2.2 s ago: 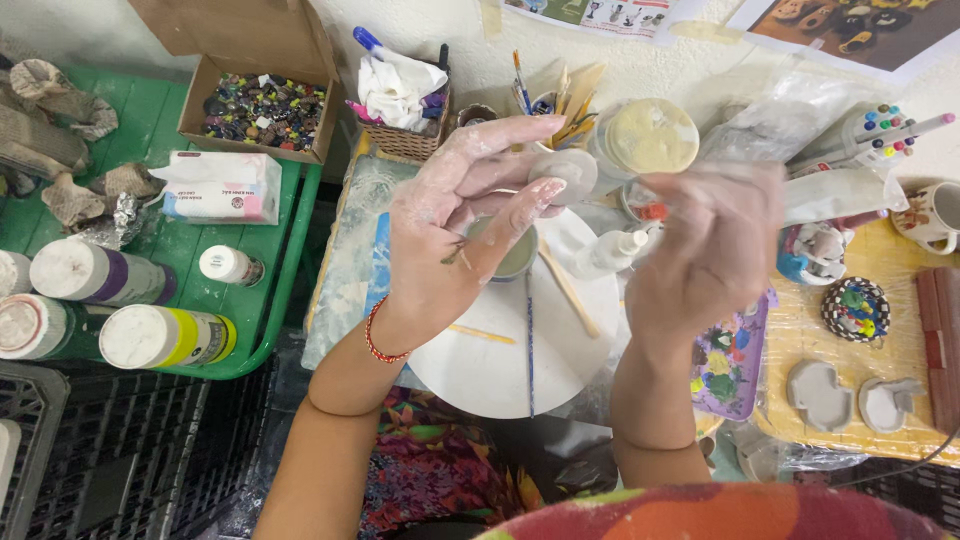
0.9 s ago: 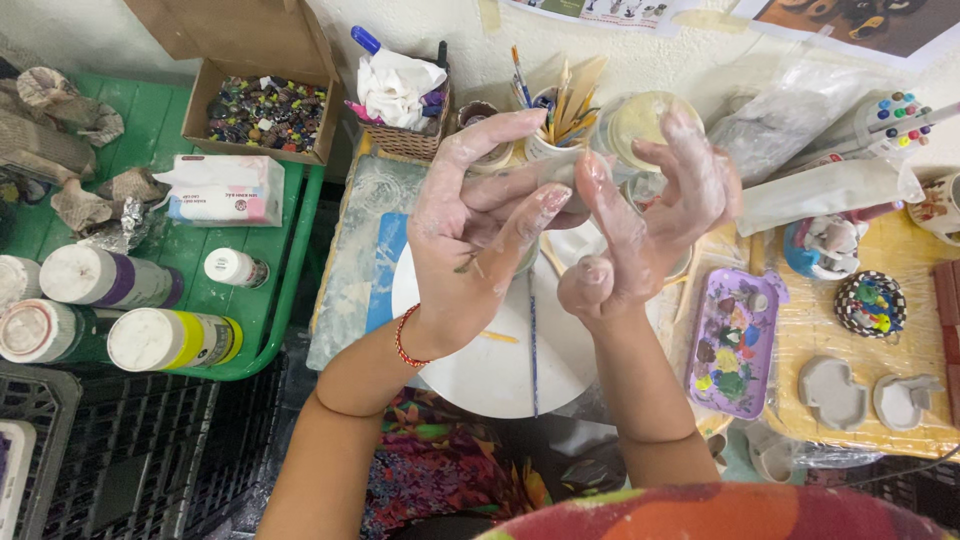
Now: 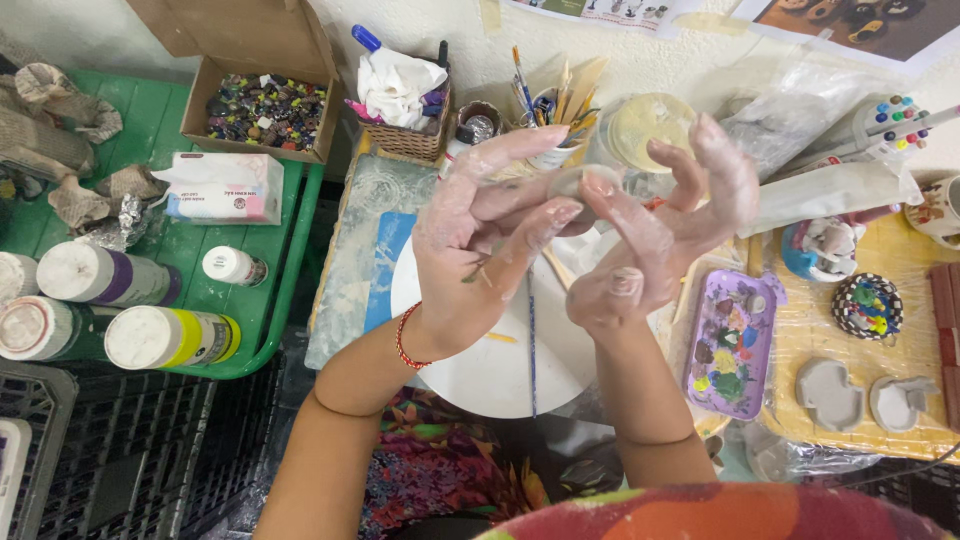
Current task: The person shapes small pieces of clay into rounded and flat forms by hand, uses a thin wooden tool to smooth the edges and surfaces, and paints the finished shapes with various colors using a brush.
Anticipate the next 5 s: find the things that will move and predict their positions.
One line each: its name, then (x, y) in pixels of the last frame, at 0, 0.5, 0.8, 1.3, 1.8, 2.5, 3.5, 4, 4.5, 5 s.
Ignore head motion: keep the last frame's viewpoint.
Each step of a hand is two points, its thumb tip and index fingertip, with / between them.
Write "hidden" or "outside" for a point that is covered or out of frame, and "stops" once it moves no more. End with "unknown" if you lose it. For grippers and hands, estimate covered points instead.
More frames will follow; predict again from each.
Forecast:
small grey clay disc: (582, 192) (604, 204) (610, 209) (622, 214) (609, 220) (593, 206) (595, 209) (592, 206) (616, 205) (611, 203)
left hand: (557, 214)/(540, 146) (572, 225)/(554, 144) (578, 229)/(564, 145) (589, 233)/(586, 158) (576, 239)/(589, 188) (562, 232)/(574, 178) (565, 238)/(575, 182) (562, 237)/(570, 180) (575, 240)/(591, 170) (582, 252)/(598, 174)
right hand: (633, 270)/(593, 182) (617, 217)/(639, 174) (631, 191)/(625, 190) (640, 226)/(641, 194) (683, 181)/(641, 202) (621, 303)/(598, 217) (728, 328)/(665, 224) (638, 302)/(603, 201) (613, 243)/(618, 172) (608, 212)/(622, 207)

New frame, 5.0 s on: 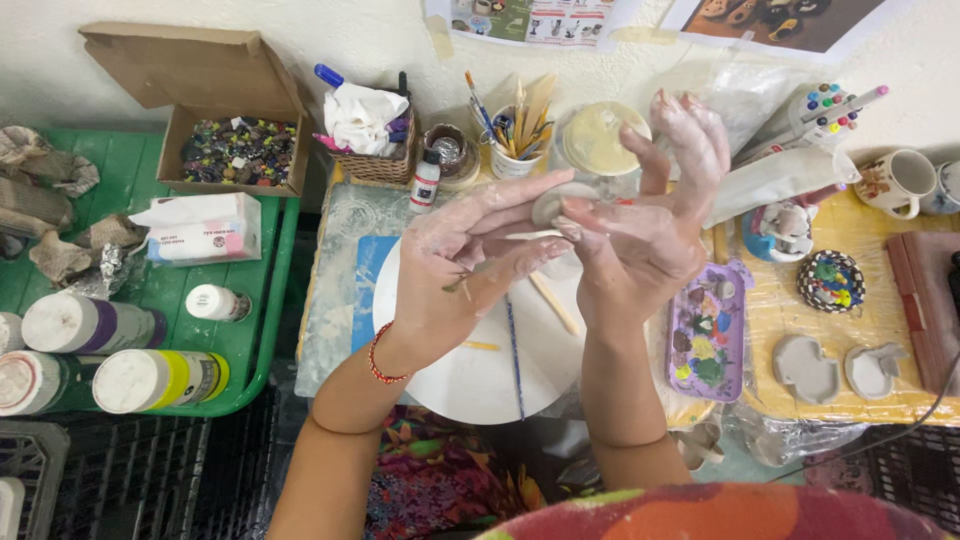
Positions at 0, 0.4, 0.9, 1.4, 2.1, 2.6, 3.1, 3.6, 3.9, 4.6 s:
small grey clay disc: (564, 207) (567, 228) (551, 223) (542, 217) (523, 197) (514, 197) (518, 193) (513, 194) (510, 195) (542, 211)
left hand: (541, 255)/(549, 181) (541, 255)/(527, 192) (530, 244)/(509, 176) (522, 235)/(497, 160) (503, 212)/(511, 172) (488, 211)/(493, 168) (494, 212)/(495, 160) (492, 215)/(490, 150) (492, 212)/(487, 147) (508, 227)/(496, 140)
right hand: (561, 215)/(575, 210) (571, 228)/(587, 189) (559, 203)/(574, 204) (545, 211)/(565, 201) (542, 215)/(557, 194) (451, 249)/(457, 215) (595, 179)/(576, 173) (528, 238)/(523, 169) (550, 248)/(518, 184) (628, 251)/(546, 202)

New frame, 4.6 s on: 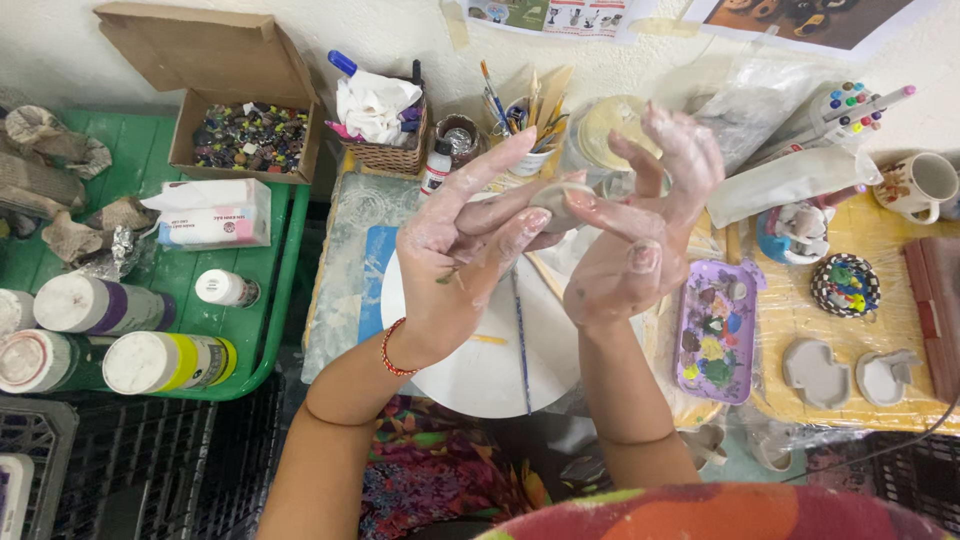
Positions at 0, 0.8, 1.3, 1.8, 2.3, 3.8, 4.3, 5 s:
small grey clay disc: (562, 206) (527, 197) (560, 204) (558, 220) (567, 202) (641, 486) (680, 483) (675, 459)
left hand: (528, 220)/(518, 132) (520, 223)/(523, 152) (515, 225)/(546, 148) (531, 228)/(552, 165) (539, 222)/(553, 159) (663, 486)/(705, 449) (654, 473)/(677, 432) (662, 458)/(670, 447)
right hand: (651, 248)/(566, 196) (586, 271)/(533, 196) (589, 300)/(528, 218) (629, 270)/(582, 214) (599, 197)/(575, 193) (668, 463)/(697, 463) (683, 485)/(680, 480) (695, 471)/(700, 469)

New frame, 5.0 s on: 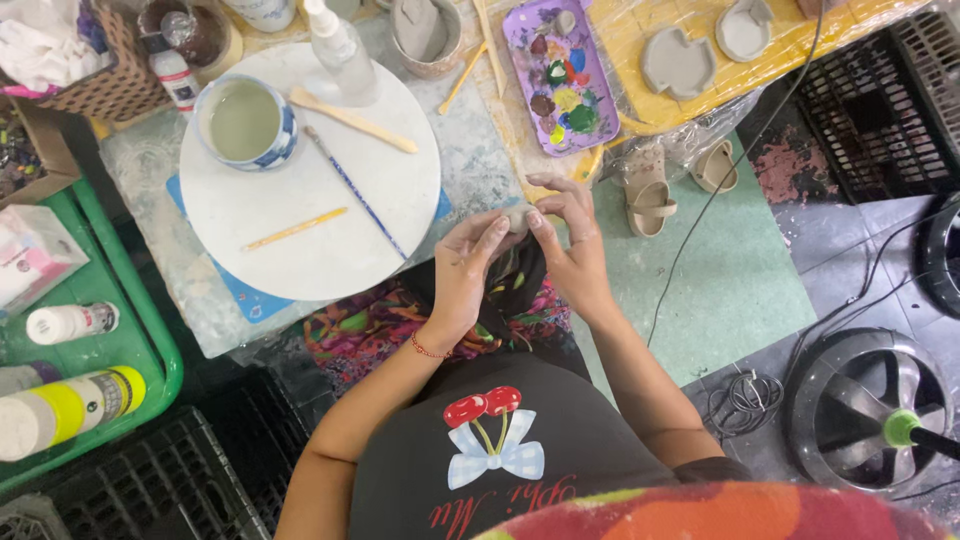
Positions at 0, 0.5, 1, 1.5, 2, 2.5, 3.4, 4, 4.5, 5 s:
small grey clay disc: (516, 219) (531, 219) (523, 219) (566, 164) (579, 101) stops
left hand: (500, 225)/(511, 211) (519, 235)/(530, 228) (515, 235)/(519, 215) (518, 200)/(524, 171) (548, 134)/(563, 141) (492, 98)/(510, 52) (475, 133)/(523, 74) (513, 155)/(543, 89) (477, 111)/(478, 32) (542, 161)/(514, 59)
right hand: (532, 219)/(536, 214) (550, 206)/(556, 205) (550, 203)/(555, 198) (578, 150)/(591, 136) (589, 87)/(591, 82) (495, 176)/(499, 111) (503, 174)/(540, 116) (516, 200)/(526, 129) (483, 257)/(478, 159) (508, 161)/(539, 59)

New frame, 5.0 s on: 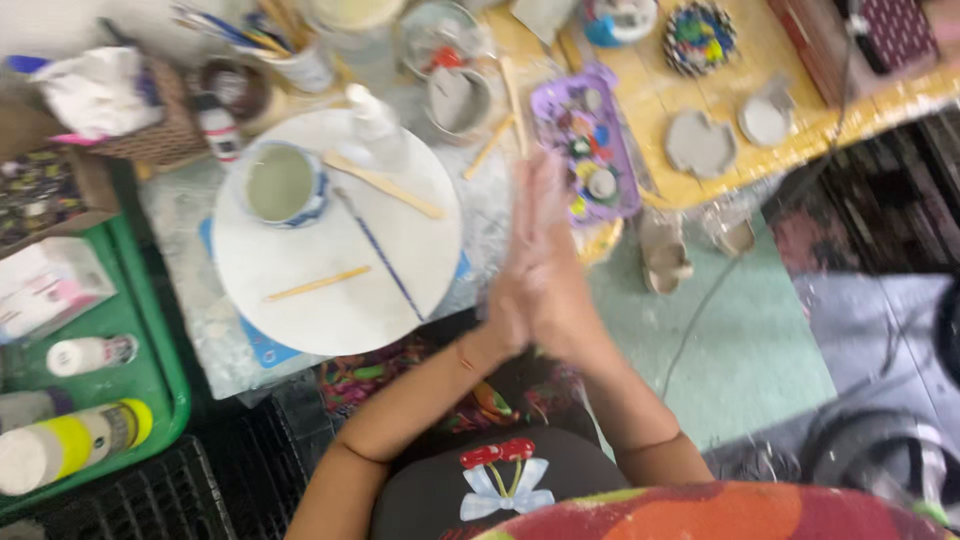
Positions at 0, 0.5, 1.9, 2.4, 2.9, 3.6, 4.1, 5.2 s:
left hand: (549, 259)/(524, 168) (380, 197)/(365, 100) (327, 177)/(347, 87) (342, 147)/(384, 112) (453, 178)/(476, 195) (485, 92)/(518, 47) (592, 107)/(628, 42) (610, 112)/(643, 56)
right hand: (516, 262)/(547, 166) (413, 348)/(415, 230) (428, 271)/(394, 204) (453, 215)/(455, 206) (495, 166)/(506, 190) (543, 139)/(531, 77) (601, 102)/(624, 35) (697, 50)/(715, 39)

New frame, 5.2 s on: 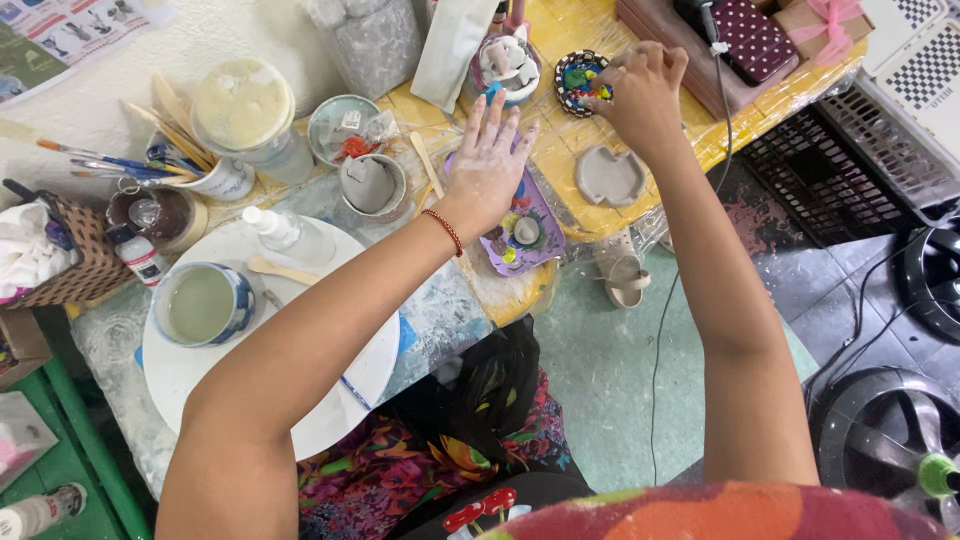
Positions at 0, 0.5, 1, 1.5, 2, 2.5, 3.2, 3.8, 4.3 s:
small red and white figurine: (600, 89) (599, 91) (500, 241) (389, 339) (272, 475) (261, 494) (224, 499) hidden hidden
left hand: (514, 176)/(532, 123) (532, 176)/(536, 120) (493, 288)/(483, 217) (368, 404)/(316, 353) (195, 518)/(159, 499) (210, 510)/(184, 490) (192, 494)/(170, 487) (131, 519)/(94, 522) outside
right hand: (586, 107)/(600, 95) (591, 100)/(611, 84) (506, 250)/(512, 229) (406, 344)/(383, 351) (285, 485)/(270, 461) (283, 497)/(255, 483) (226, 476)/(204, 475) (149, 500)/(120, 503) (152, 508)/(71, 513)

